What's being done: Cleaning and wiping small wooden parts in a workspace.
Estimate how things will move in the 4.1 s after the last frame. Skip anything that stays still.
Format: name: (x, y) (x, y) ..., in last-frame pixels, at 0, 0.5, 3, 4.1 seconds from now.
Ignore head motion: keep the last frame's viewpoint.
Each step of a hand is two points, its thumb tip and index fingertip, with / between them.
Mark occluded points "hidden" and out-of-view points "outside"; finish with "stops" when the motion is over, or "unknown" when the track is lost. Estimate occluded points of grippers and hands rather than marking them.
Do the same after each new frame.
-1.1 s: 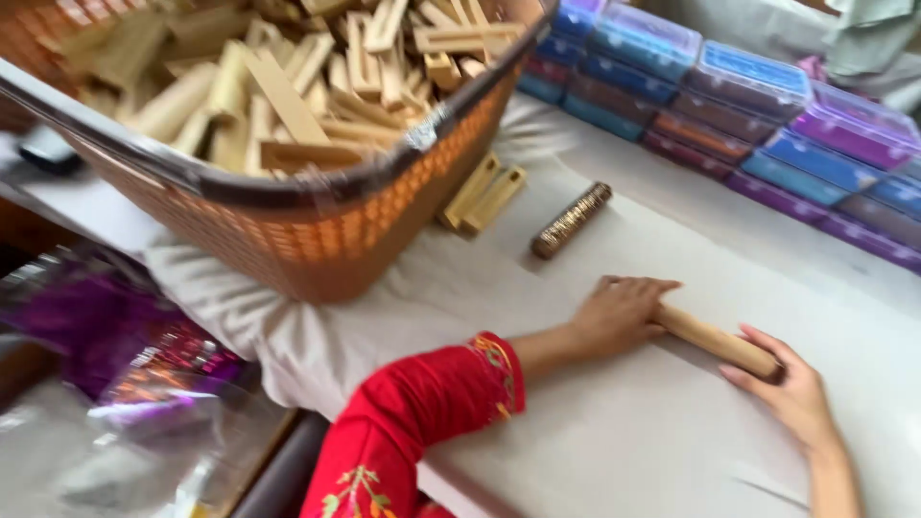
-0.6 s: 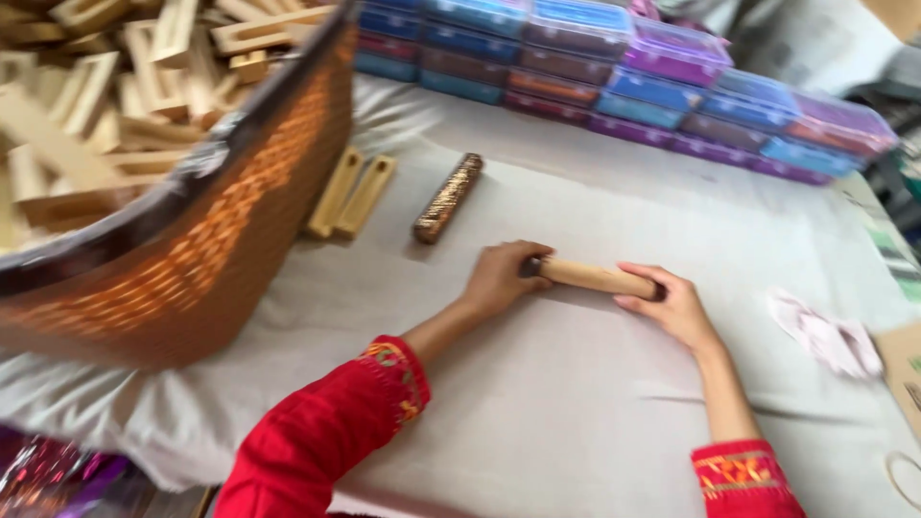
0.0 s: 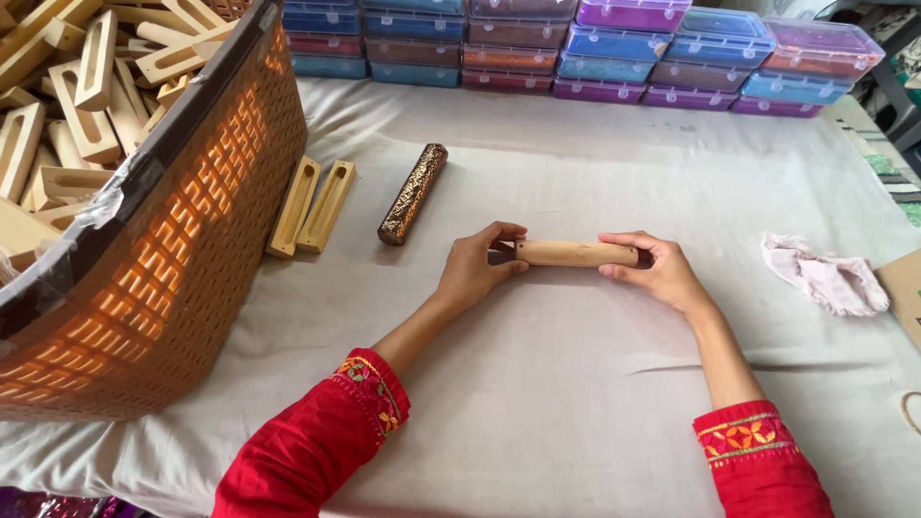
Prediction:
light wooden rounded piece: (577, 253) (579, 256) (583, 257) (526, 253)
left hand: (525, 267)/(523, 229) (527, 266)/(515, 216) (538, 270)/(533, 246) (483, 270)/(479, 240)
right hand: (601, 272)/(600, 237) (603, 274)/(602, 242) (883, 149)/(880, 126) outside

